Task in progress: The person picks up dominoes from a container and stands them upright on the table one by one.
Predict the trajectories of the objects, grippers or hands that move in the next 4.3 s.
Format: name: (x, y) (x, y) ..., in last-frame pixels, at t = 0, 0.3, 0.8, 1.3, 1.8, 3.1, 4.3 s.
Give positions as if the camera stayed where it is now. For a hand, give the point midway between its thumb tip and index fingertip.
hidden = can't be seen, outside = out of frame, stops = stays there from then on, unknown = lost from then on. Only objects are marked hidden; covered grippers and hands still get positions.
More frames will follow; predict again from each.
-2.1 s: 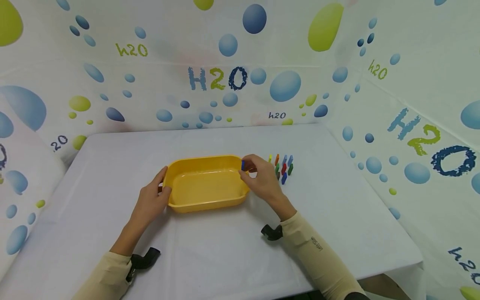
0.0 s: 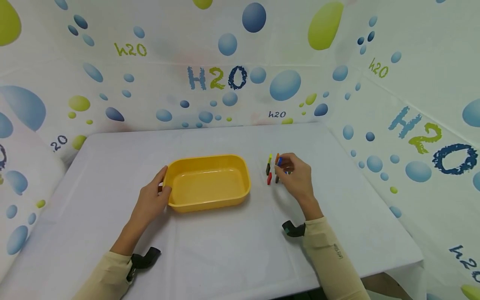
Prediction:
blue domino: (281, 162) (286, 161) (292, 162) (295, 164) (294, 168) (292, 174) (292, 175)
right hand: (271, 163) (277, 162) (284, 163) (287, 165) (286, 170) (285, 176) (286, 175)

